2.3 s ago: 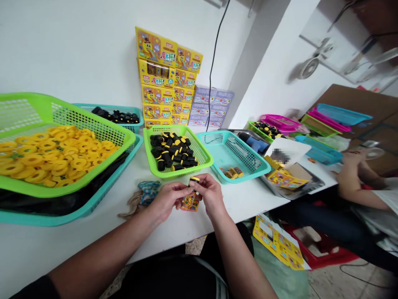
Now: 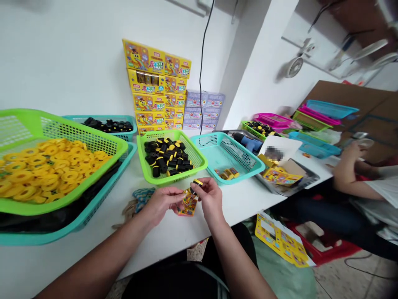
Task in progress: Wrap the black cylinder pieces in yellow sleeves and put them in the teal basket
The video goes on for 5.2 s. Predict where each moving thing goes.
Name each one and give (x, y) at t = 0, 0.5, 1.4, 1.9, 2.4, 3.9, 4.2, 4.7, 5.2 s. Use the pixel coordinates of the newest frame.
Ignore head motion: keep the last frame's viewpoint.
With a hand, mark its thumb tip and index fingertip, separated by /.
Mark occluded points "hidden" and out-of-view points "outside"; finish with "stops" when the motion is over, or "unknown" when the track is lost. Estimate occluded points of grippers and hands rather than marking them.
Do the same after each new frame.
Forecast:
black cylinder with yellow cap: (197, 186) (192, 188) (190, 192) (189, 193) (186, 196) (180, 194) (174, 195) (178, 193) (179, 194)
yellow printed sleeve: (189, 198) (189, 200) (187, 202) (186, 203) (185, 201) (179, 196) (174, 194) (177, 191) (179, 192)
left hand: (189, 195)/(186, 198) (189, 196)/(188, 198) (187, 192)/(187, 197) (187, 194)/(186, 198) (184, 190)/(187, 193) (178, 181)/(182, 189) (178, 183)/(178, 182) (178, 184)/(180, 184) (179, 185)/(183, 186)
right hand: (193, 183)/(200, 182) (189, 186)/(197, 184) (189, 185)/(194, 189) (187, 184)/(194, 190) (187, 186)/(191, 191) (183, 199)/(179, 193) (176, 203)/(177, 191) (182, 198)/(179, 188) (184, 197)/(179, 190)

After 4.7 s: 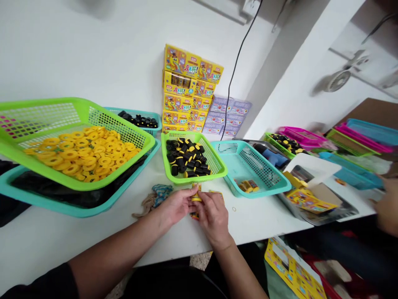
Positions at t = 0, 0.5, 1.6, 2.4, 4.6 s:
black cylinder with yellow cap: (196, 196) (197, 197) (198, 201) (243, 167) hidden
yellow printed sleeve: (196, 194) (197, 195) (198, 201) (243, 167) hidden
left hand: (197, 186)/(199, 188) (197, 188)/(202, 190) (201, 192)/(203, 197) (204, 192)/(200, 198) (201, 194)/(196, 200)
right hand: (200, 202)/(199, 191) (202, 201)/(199, 193) (205, 201)/(201, 197) (240, 171)/(240, 166) unknown

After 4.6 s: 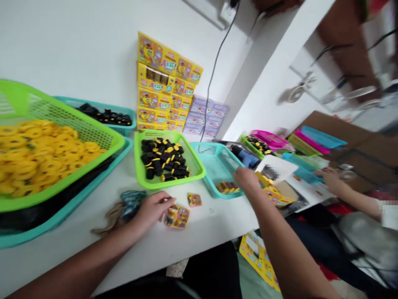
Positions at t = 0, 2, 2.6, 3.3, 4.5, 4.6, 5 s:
black cylinder with yellow cap: hidden hidden hidden hidden (196, 198) (192, 199) (187, 201)
yellow printed sleeve: hidden (169, 212) (173, 199) (172, 200) (176, 214) stops
left hand: (176, 200)/(171, 206) (136, 218)/(140, 202) (172, 196)/(171, 204) (175, 200)/(166, 209) (181, 213)/(167, 223) (182, 218)/(165, 222) (180, 218)/(168, 222)

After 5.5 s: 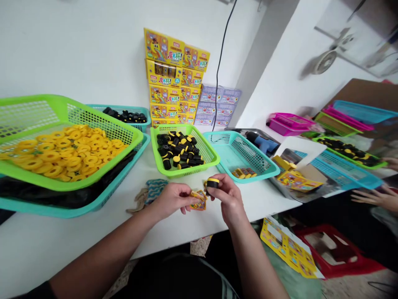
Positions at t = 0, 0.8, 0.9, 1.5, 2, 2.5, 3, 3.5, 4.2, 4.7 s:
black cylinder with yellow cap: (213, 184) (205, 187) (206, 185) (208, 196) (212, 194) (205, 193) (204, 191) (201, 192) (198, 197) (197, 196)
left hand: (201, 200)/(196, 203) (203, 202)/(199, 203) (202, 202)/(199, 202) (198, 192)/(193, 198) (197, 195)/(192, 198) (200, 202)/(198, 201) (201, 202)/(201, 197) (202, 203)/(201, 205) (197, 193)/(200, 195) (197, 192)/(201, 195)
right hand: (208, 189)/(212, 182) (201, 189)/(206, 184) (201, 188)/(205, 184) (195, 199)/(201, 195) (202, 193)/(206, 194) (208, 184)/(203, 182) (205, 183)/(205, 181) (198, 188)/(201, 183) (199, 190)/(196, 189) (204, 186)/(200, 185)

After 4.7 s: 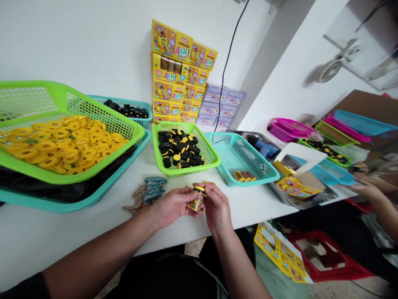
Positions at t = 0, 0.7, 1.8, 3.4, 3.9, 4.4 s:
black cylinder with yellow cap: (197, 197) (197, 192) (191, 189) hidden hidden hidden
yellow printed sleeve: (196, 201) (194, 191) (190, 187) hidden hidden hidden
yellow printed sleeve: hidden hidden hidden (189, 190) (192, 194) (195, 198)
left hand: (197, 193)/(202, 196) (192, 184)/(193, 186) (189, 185)/(195, 186) (194, 193)/(188, 195) unknown
right hand: (205, 187)/(201, 186) (193, 196)/(195, 184) (193, 196)/(194, 184) unknown

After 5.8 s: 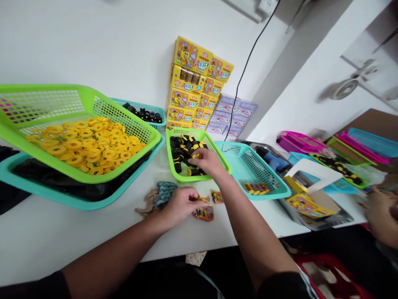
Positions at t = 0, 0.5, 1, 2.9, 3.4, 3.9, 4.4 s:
black cylinder with yellow cap: (195, 157) (213, 204) (213, 199) hidden hidden (201, 199) (203, 199)
left hand: (207, 202)/(196, 205) (208, 208)/(204, 208) (211, 206)/(207, 205) unknown
right hand: (189, 162)/(192, 159) (213, 200)/(214, 197) (209, 196)/(213, 196) unknown

